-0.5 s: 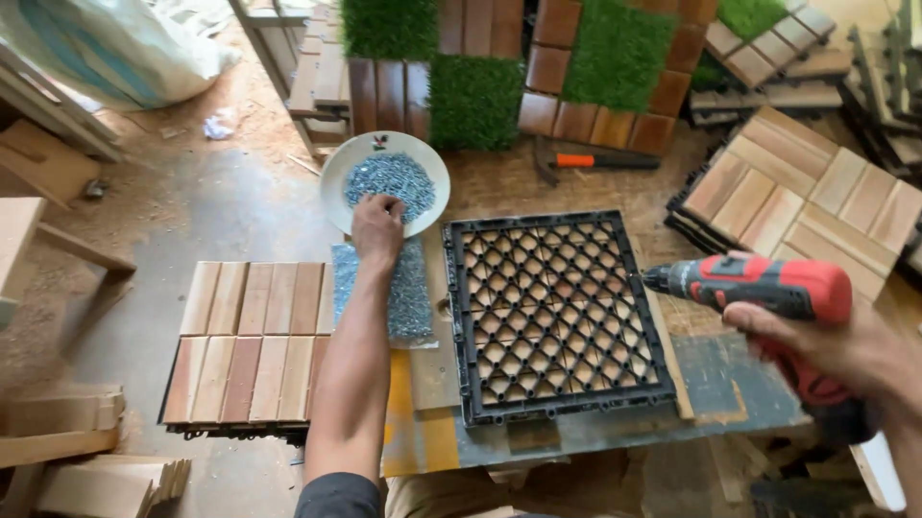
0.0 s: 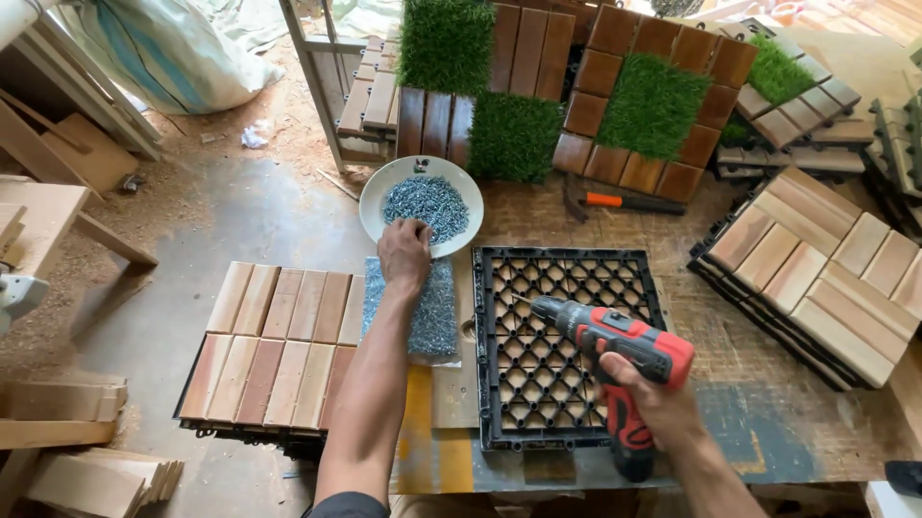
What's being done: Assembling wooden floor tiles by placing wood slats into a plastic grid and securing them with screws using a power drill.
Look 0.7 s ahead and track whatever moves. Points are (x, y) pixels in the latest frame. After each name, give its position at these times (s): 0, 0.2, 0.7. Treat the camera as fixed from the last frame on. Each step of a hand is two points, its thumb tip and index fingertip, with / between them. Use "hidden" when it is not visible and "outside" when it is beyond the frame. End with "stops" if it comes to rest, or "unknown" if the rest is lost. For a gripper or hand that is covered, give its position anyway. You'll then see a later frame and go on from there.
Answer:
red and black cordless drill: (628, 350) (589, 342) (579, 346)
right hand: (604, 361)/(603, 351) (567, 354)/(564, 341) (557, 356)/(553, 340)

